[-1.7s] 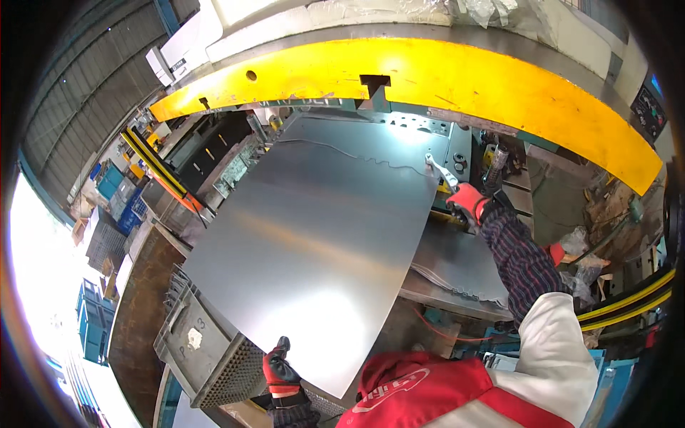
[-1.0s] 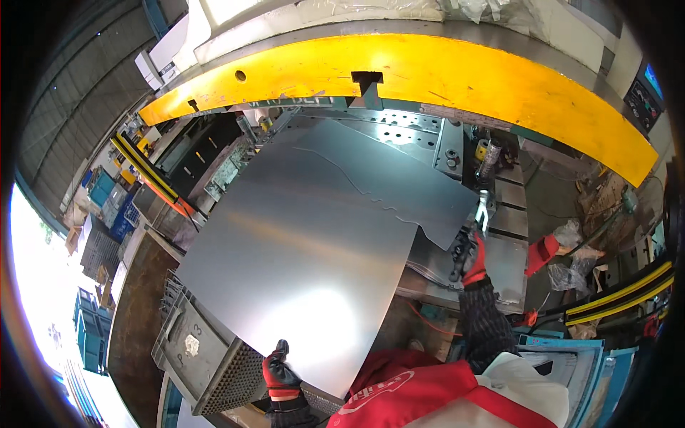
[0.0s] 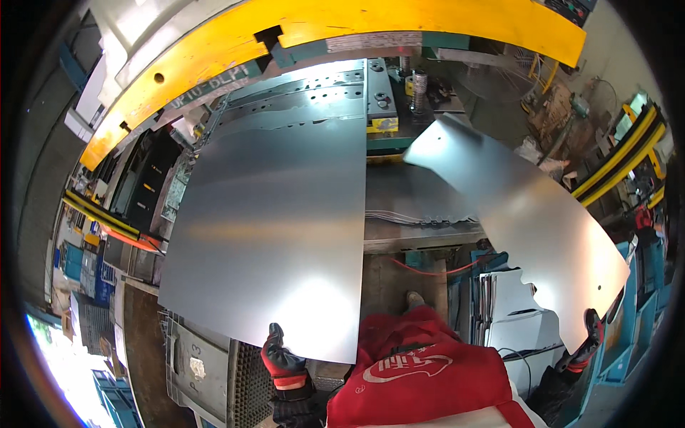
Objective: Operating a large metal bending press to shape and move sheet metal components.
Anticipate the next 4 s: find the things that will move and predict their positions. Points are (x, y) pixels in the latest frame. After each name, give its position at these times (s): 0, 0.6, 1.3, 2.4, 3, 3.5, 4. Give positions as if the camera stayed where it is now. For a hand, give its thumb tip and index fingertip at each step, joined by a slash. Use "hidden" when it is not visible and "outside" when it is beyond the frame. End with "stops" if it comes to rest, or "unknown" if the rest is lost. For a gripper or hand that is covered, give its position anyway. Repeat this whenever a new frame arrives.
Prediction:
large steel sheet: (273, 230) (277, 226) (273, 230) (273, 195) (279, 168) (271, 167) (278, 158)
notched steel blank: (524, 219) (438, 201) (437, 183) stops
long metal pliers: (624, 267) (515, 192) (409, 195) (378, 158) (387, 152) (386, 141) (389, 142)
left hand: (273, 331)/(279, 320) (270, 338)/(275, 327) (258, 344)/(259, 334) (302, 302)/(303, 293) (307, 222)/(309, 216) (308, 215)/(309, 209) (291, 213)/(295, 205)
right hand: (594, 317)/(587, 306) (509, 218)/(503, 218) (419, 236)/(418, 224) (381, 191)/(384, 196) (385, 184)/(387, 186) (390, 170)/(390, 171) (392, 170)/(391, 168)

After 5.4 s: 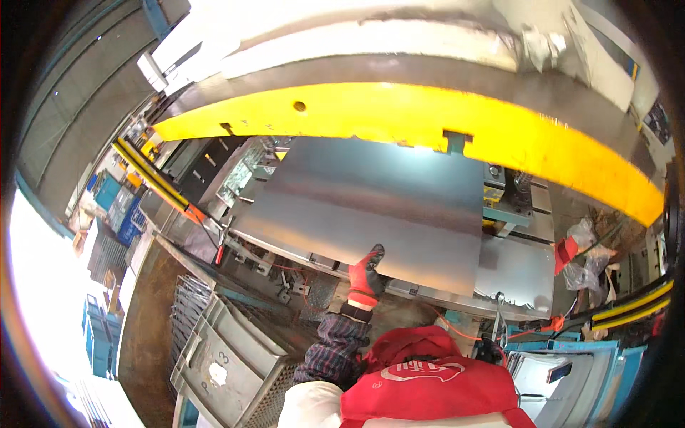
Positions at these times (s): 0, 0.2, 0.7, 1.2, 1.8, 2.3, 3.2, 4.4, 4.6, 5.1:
large steel sheet: (369, 209) (364, 221) (368, 207) (358, 226) (355, 237) (349, 238) (380, 225) (374, 223) (381, 223) (380, 223)
notched steel blank: hidden hidden (388, 143) (388, 143) (424, 174) (429, 186) (563, 357) (520, 294) (509, 274) (499, 268)
long metal pliers: (500, 319) (501, 314) (485, 231) (496, 218) (522, 228) (511, 212) (607, 401) (591, 296) (573, 270) (562, 260)
left hand: (376, 254)/(379, 246) (381, 257)/(382, 248) (376, 254)/(380, 245) (359, 297)/(357, 287) (365, 302)/(359, 284) (359, 300)/(354, 285) (353, 276)/(362, 272) (339, 283)/(343, 277) (345, 280)/(354, 278) (341, 288)/(344, 278)
right hand: (497, 343)/(487, 342) (495, 339)/(487, 339) (476, 273)/(477, 265) (493, 257)/(495, 260) (524, 266)/(517, 267) (499, 246)/(494, 238) outside/(564, 421) (573, 324)/(565, 324) (558, 295)/(552, 295) (547, 283)/(544, 287)

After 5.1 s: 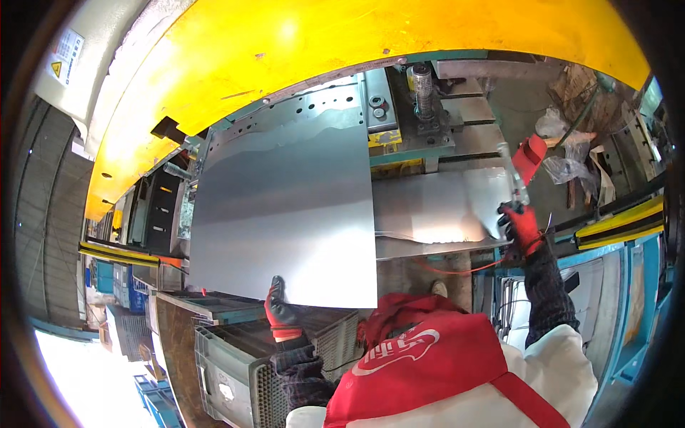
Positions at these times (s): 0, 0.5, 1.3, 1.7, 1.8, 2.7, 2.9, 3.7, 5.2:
large steel sheet: (289, 214) (300, 202) (285, 221) (281, 224) (281, 225) (278, 221) (277, 225) (267, 227) (293, 208)
long metal pliers: (513, 180) (454, 221) stops
orange air blow gun: hidden (542, 242) (539, 237) (534, 235) (519, 233) (356, 113) (355, 107) (313, 110) (538, 240)
left hand: (276, 288)/(278, 278) (277, 285)/(280, 274) (282, 289)/(284, 280) (293, 289)/(290, 279) (297, 290)/(292, 279) (312, 295)/(305, 281) (314, 294)/(307, 280) (313, 290)/(306, 275) (276, 290)/(276, 276)
right hand: (506, 209)/(505, 212) (454, 251)/(462, 250) (534, 231)/(541, 229) (528, 239)/(533, 223) (512, 241)/(513, 223) (366, 123)/(370, 128) (364, 117)/(368, 122) (320, 126)/(324, 127) (540, 237)/(544, 233)

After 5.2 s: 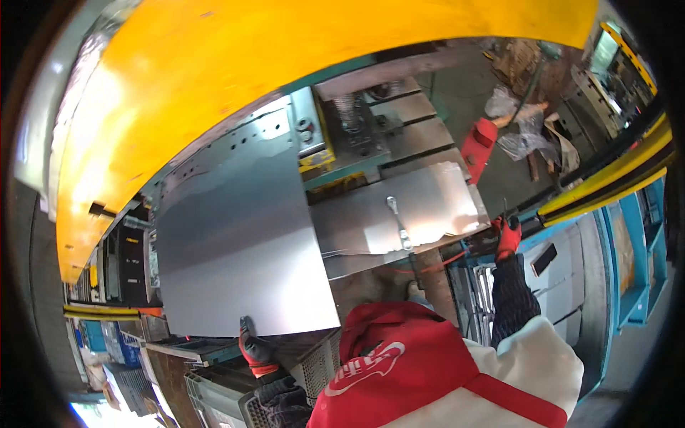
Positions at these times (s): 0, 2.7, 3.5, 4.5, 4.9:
large steel sheet: (244, 246) (201, 211) stops
long metal pliers: (402, 230) (434, 226) (399, 273) (400, 271) (443, 260)
left hand: (245, 328)/(244, 314) (262, 267)/(273, 254) (341, 342)/(336, 332) (275, 276)/(283, 264) (234, 210)/(240, 202)
right hand: (502, 221)/(506, 216) (448, 273)/(447, 259) (402, 299)/(398, 302) (408, 298)/(401, 301) (446, 293)/(443, 289)

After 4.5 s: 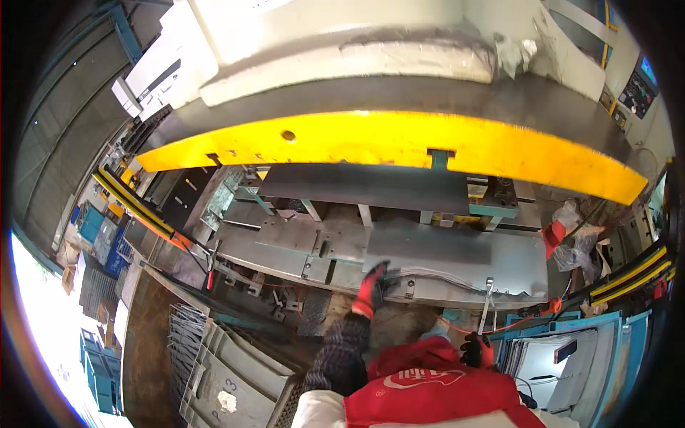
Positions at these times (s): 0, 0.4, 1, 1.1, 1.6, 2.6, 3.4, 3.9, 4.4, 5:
large steel sheet: (364, 187) (363, 179) (357, 210) (358, 212) (363, 202) (369, 207) (373, 205) (368, 200) (378, 199) (367, 193)
notched steel blank: hidden (368, 148) (368, 148) (368, 148) (368, 148) (412, 162) (497, 227) (503, 275) (502, 255) (452, 257)
long metal pliers: (487, 307) (518, 310) (470, 189) (461, 188) (485, 176) (485, 185) (548, 253) (569, 295) (573, 264) (532, 292)
left hand: (380, 270)/(388, 264) (381, 194)/(389, 191) (379, 253)/(379, 242) (380, 250)/(383, 243) (383, 242)/(384, 232) (348, 245)/(353, 234) (335, 229)/(347, 219) (334, 220)/(342, 209) (356, 222)/(365, 220) (386, 232)/(393, 220)
right hand: (479, 334)/(469, 337) (506, 340)/(503, 338) (487, 225)/(493, 219) (482, 226)/(488, 220) (498, 227)/(499, 226) (463, 205)/(466, 202) (517, 292)/(521, 282) (550, 325)/(543, 321) (562, 280)/(557, 282) (515, 322)/(516, 312)

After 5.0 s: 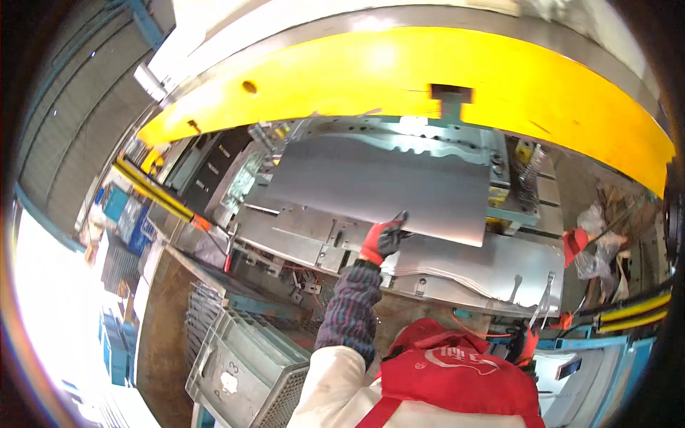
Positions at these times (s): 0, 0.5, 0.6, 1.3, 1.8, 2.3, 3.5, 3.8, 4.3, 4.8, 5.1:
large steel sheet: (380, 187) (379, 163) (382, 162) (386, 157) (382, 146) (383, 142) (377, 133) stops
long metal pliers: (544, 302) (530, 330) (530, 334) (502, 212) (490, 190) (504, 179) hidden hidden hidden hidden hidden
left hand: (397, 229)/(405, 217) (408, 197)/(411, 190) (409, 189)/(414, 184) (390, 205)/(390, 198) (413, 184)/(397, 159) (416, 156)/(396, 141) (368, 365)/(368, 364) (371, 361)/(371, 359) (375, 353)/(374, 348) (379, 348)/(379, 347) (386, 315)/(385, 314)
right hand: (522, 331)/(524, 320) (508, 352)/(511, 343) (506, 353)/(510, 344) (505, 262)/(503, 254) (504, 238)/(503, 222) (529, 221)/(508, 219) (453, 378)/(454, 371) (456, 363)/(455, 358) (455, 354)/(454, 345) (455, 357)/(454, 353) (464, 374)/(462, 367)

